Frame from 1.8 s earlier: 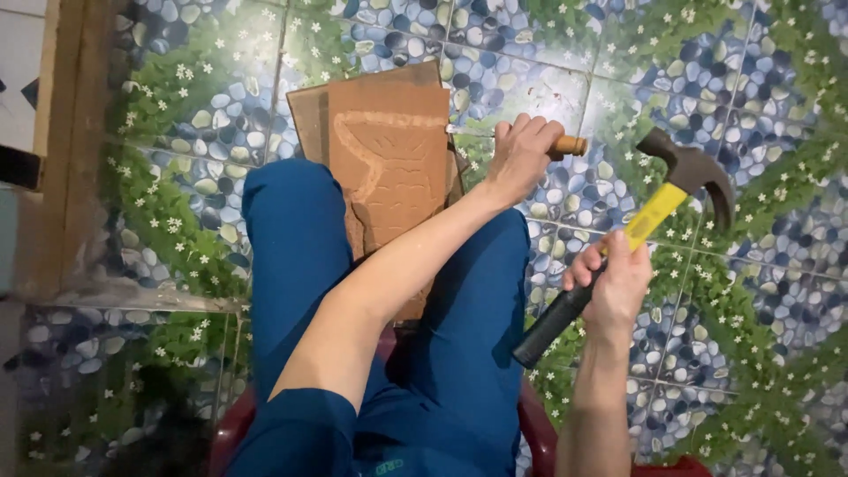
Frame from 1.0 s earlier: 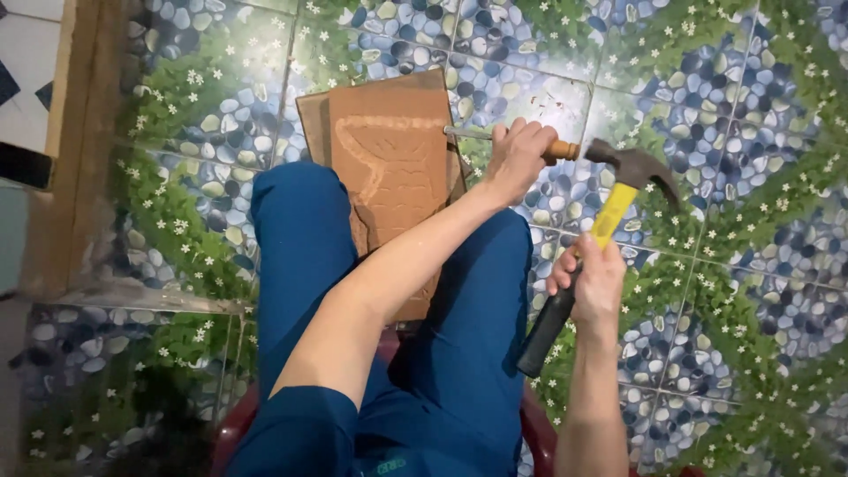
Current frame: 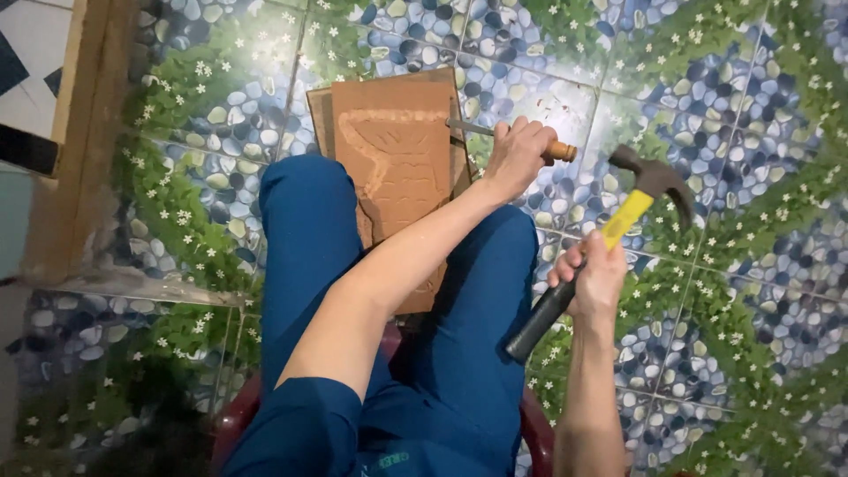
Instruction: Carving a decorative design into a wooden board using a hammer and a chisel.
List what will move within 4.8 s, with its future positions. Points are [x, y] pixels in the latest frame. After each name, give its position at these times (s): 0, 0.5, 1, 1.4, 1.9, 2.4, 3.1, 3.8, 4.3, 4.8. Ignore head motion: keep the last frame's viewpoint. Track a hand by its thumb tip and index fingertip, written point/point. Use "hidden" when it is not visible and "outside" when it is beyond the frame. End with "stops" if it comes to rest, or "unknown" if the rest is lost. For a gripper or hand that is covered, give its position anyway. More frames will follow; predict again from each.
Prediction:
claw hammer with yellow and black handle: [619, 224] [593, 221] [601, 224] [606, 230] [601, 259] [551, 286] [540, 293] [513, 278] [553, 266] [561, 272]
chisel with wooden handle: [515, 139] [509, 141] [508, 139] [514, 143] [499, 152] [485, 157] [482, 156] [487, 147] [492, 141] [501, 134]
left hand: [545, 162]/[548, 146] [530, 167]/[542, 149] [542, 163]/[544, 146] [554, 169]/[550, 154] [536, 185]/[528, 168] [519, 190]/[512, 179] [511, 189]/[504, 181] [521, 178]/[512, 167] [530, 168]/[523, 152] [540, 154]/[528, 141]
right hand: [596, 231]/[585, 241] [574, 233]/[569, 242] [580, 237]/[574, 245] [587, 244]/[578, 249] [575, 274]/[566, 277] [526, 295]/[518, 298] [514, 300]/[505, 306] [494, 293]/[487, 297] [530, 276]/[519, 279] [538, 281]/[524, 285]

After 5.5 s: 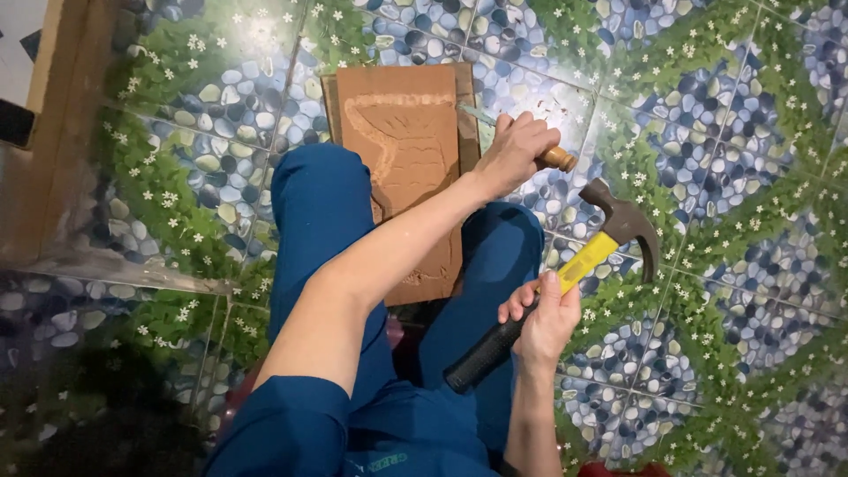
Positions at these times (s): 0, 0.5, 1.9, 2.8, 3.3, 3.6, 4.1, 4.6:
claw hammer with yellow and black handle: [580, 265] [579, 267] [570, 260] [574, 258] [560, 260] [565, 264] [585, 265] [560, 259]
chisel with wooden handle: [518, 136] [520, 134] [515, 134] [512, 137] stops
left hand: [559, 161]/[547, 152] [560, 156]/[552, 148] [556, 159]/[543, 149] [549, 168]/[545, 158] [526, 170]/[536, 169] [541, 173]/[532, 161] [551, 169]/[543, 156] [540, 168]/[536, 161]
right hand: [555, 274]/[541, 275] [552, 277]/[538, 279] [545, 269]/[535, 272] [549, 262]/[540, 266] [537, 266]/[525, 271] [540, 273]/[530, 276] [559, 272]/[547, 277] [538, 267]/[528, 270]

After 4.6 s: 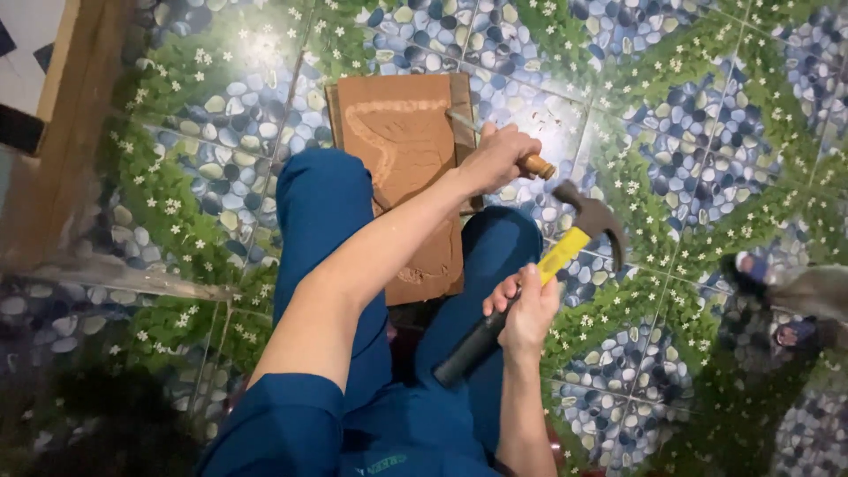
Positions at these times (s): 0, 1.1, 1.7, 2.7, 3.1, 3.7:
right hand: [534, 266]/[524, 270] [521, 269]/[510, 277] [526, 275]/[515, 279] [540, 283]/[526, 285] [531, 281]/[518, 283] [530, 272]/[522, 283]

